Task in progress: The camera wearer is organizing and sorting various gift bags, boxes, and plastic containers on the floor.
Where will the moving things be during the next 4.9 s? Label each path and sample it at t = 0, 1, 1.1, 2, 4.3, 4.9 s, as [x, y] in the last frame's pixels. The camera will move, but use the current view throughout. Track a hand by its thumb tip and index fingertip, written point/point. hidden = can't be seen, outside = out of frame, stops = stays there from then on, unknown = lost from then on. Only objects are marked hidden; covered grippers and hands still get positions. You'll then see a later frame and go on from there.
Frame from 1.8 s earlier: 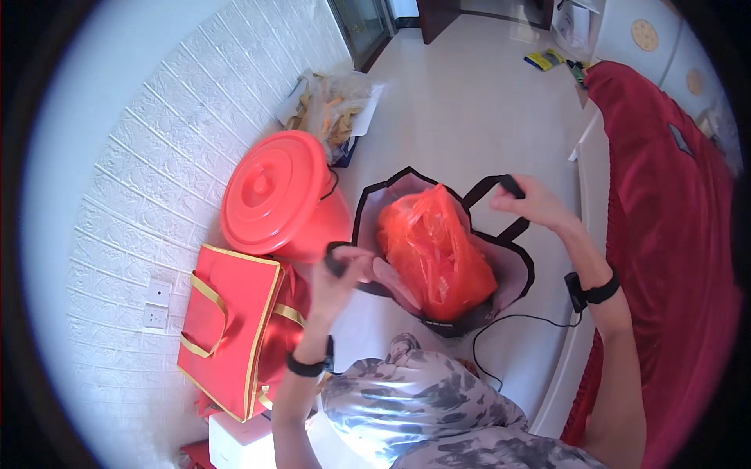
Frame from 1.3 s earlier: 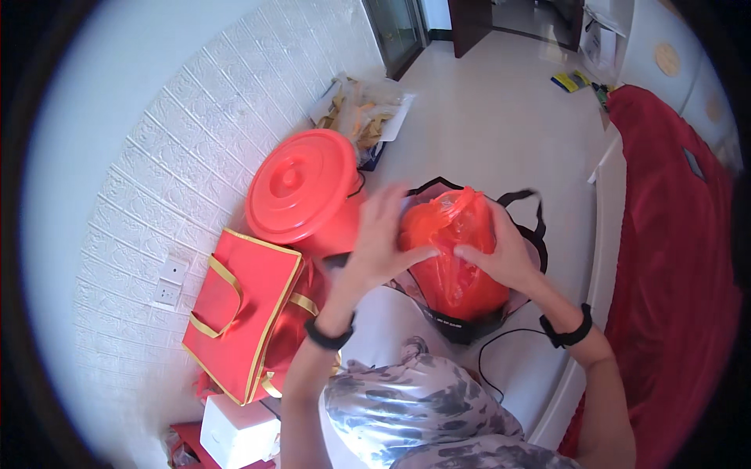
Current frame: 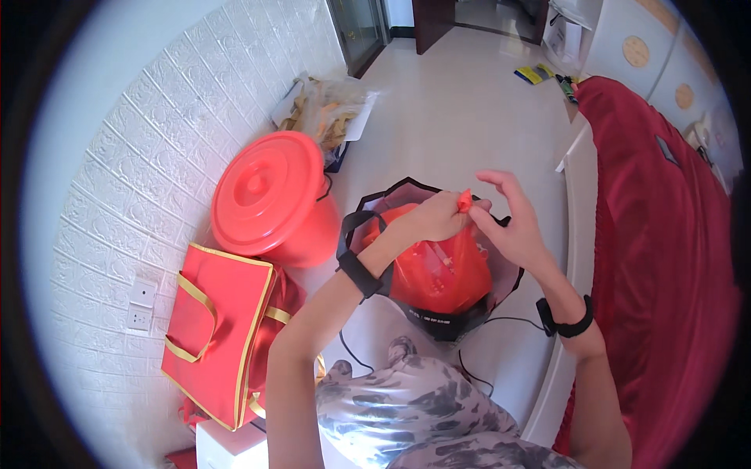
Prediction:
red plastic bag with box inside: [434, 260] [446, 261] [443, 259] [422, 270] [430, 270] [430, 270]
left hand: [483, 213]/[477, 213] [446, 231]/[456, 224] [423, 244]/[432, 237] [379, 268]/[401, 229] [441, 272]/[447, 243] [451, 249]/[450, 242]
right hand: [476, 210]/[480, 187] [475, 201]/[463, 212] [483, 208]/[471, 217] [440, 303]/[467, 252] [453, 271]/[455, 257] [443, 262]/[451, 247]

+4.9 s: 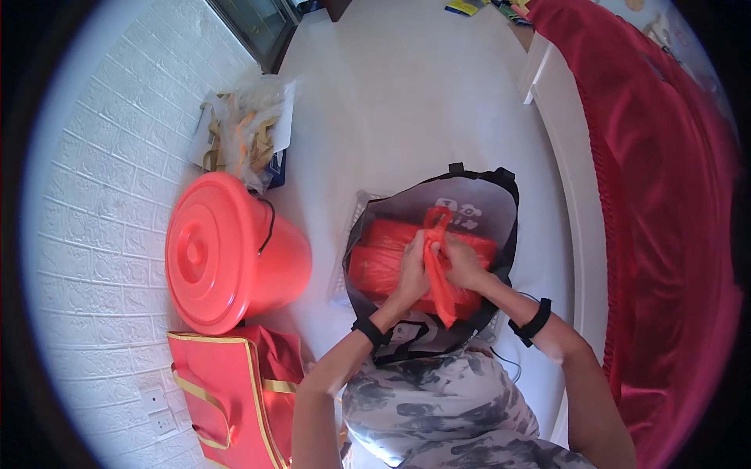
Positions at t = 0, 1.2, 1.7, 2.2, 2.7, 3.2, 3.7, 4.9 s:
left hand: [437, 244]/[433, 234] [426, 283]/[431, 314] [446, 223]/[453, 234] [446, 284]/[429, 237] [446, 271]/[453, 252] [447, 254]/[453, 265] [458, 280]/[459, 285] [468, 258]/[468, 247]
right hand: [432, 258]/[436, 236] [464, 198]/[469, 200] [467, 226]/[455, 225] [464, 263]/[464, 270] [459, 273]/[453, 271] [472, 218]/[461, 222] [454, 214]/[459, 213] [460, 253]/[461, 241]

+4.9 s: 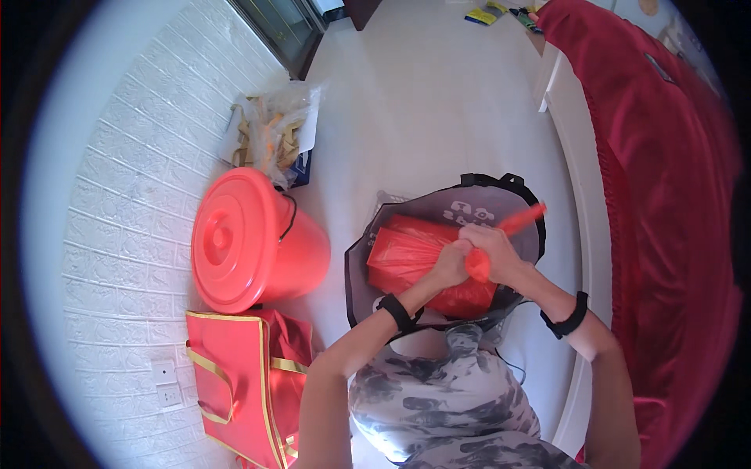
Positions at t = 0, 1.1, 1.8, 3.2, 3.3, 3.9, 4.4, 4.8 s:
left hand: [476, 258]/[477, 247] [459, 250]/[464, 240] [462, 255]/[458, 249] [462, 267]/[442, 263] [462, 268]/[442, 264] [451, 274]/[443, 277] [450, 266]/[435, 242] [446, 263]/[431, 242]
right hand: [465, 249]/[467, 239] [467, 242]/[456, 236] [474, 250]/[472, 241] [470, 236]/[477, 236] [469, 236]/[477, 235] [464, 227]/[468, 238] stops

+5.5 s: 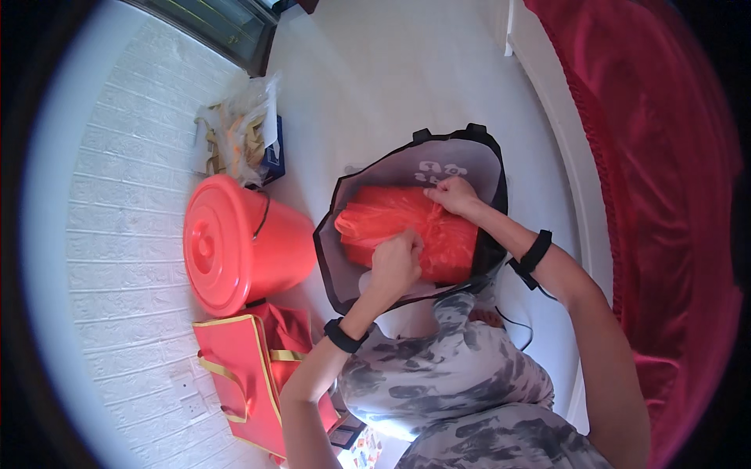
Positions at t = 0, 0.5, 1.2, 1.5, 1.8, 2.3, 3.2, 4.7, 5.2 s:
left hand: [412, 249]/[412, 245] [402, 206]/[413, 213] [403, 204]/[411, 206] [413, 206]/[420, 209] [411, 215]/[419, 217] [405, 215]/[411, 218] [415, 211]/[420, 210] [424, 223]/[430, 217] [425, 222]/[426, 214]
right hand: [424, 194]/[440, 203] [422, 198]/[442, 205] [418, 193]/[435, 200] [422, 186]/[439, 193] [428, 181]/[444, 190] [431, 183]/[450, 193] [443, 199]/[442, 194] [436, 214]/[426, 210] [434, 215]/[431, 211]

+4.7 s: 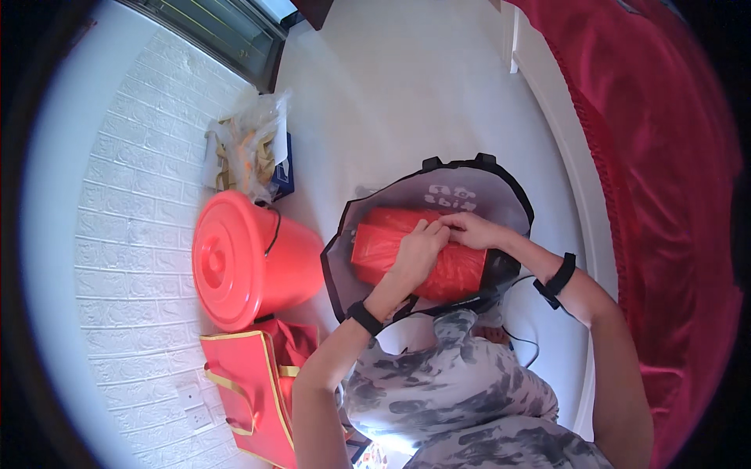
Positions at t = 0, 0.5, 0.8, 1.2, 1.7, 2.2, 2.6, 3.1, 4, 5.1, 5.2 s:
left hand: [433, 244]/[439, 238] [434, 242]/[435, 235] [437, 253]/[434, 250] [439, 256]/[428, 252] [444, 266]/[431, 260] [445, 252]/[433, 257] [448, 255]/[435, 263] [454, 261]/[444, 269] [454, 271]/[439, 273] [439, 261]/[428, 258] [392, 250]/[367, 228]
right hand: [444, 235]/[435, 231] [443, 236]/[440, 232] [453, 233]/[450, 226] [458, 234]/[457, 228] [449, 234]/[446, 229] [436, 236]/[450, 234] [439, 235]/[443, 228] [439, 223]/[445, 225] [446, 228]/[445, 224] [452, 228]/[451, 219] [478, 213]/[480, 185]

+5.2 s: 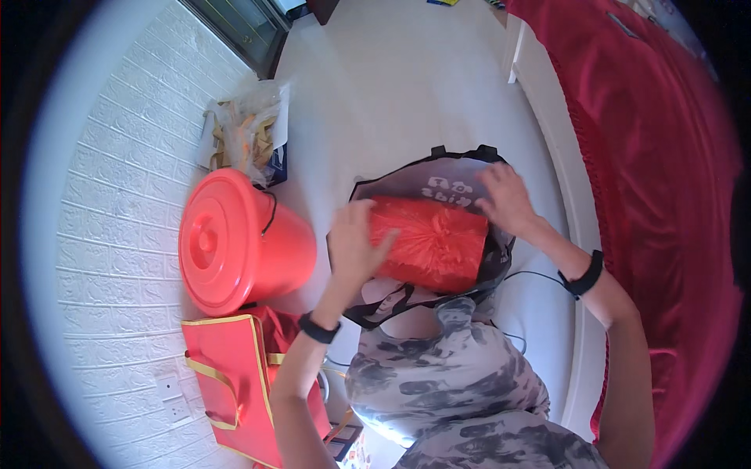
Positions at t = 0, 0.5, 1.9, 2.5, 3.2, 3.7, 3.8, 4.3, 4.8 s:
black fabric tote bag: [425, 237] [430, 235] [416, 254] [449, 229] [490, 203] [482, 217] [475, 229] [476, 255] [480, 316]
red plastic bag with box inside: [425, 243] [425, 243] [432, 252] [458, 225] [480, 193] [473, 221] [465, 234] [452, 270] [516, 335]
white plastic basket: hidden hidden [406, 268] [406, 268] [441, 272] [454, 279] [459, 291] [409, 204] [440, 312]
left hand: [398, 232]/[375, 209] [415, 290]/[398, 292] [386, 158]/[406, 162] [373, 142]/[382, 157] [159, 65]/[268, 7] [85, 221]/[207, 74] [81, 335]/[159, 162] unknown
right hand: [480, 204]/[483, 177] [476, 146]/[477, 154] [404, 203]/[394, 180] [491, 295]/[506, 270] [507, 241]/[496, 236] [489, 226]/[478, 223] [488, 235]/[475, 233] [504, 236]/[494, 234] [567, 184]/[559, 178]

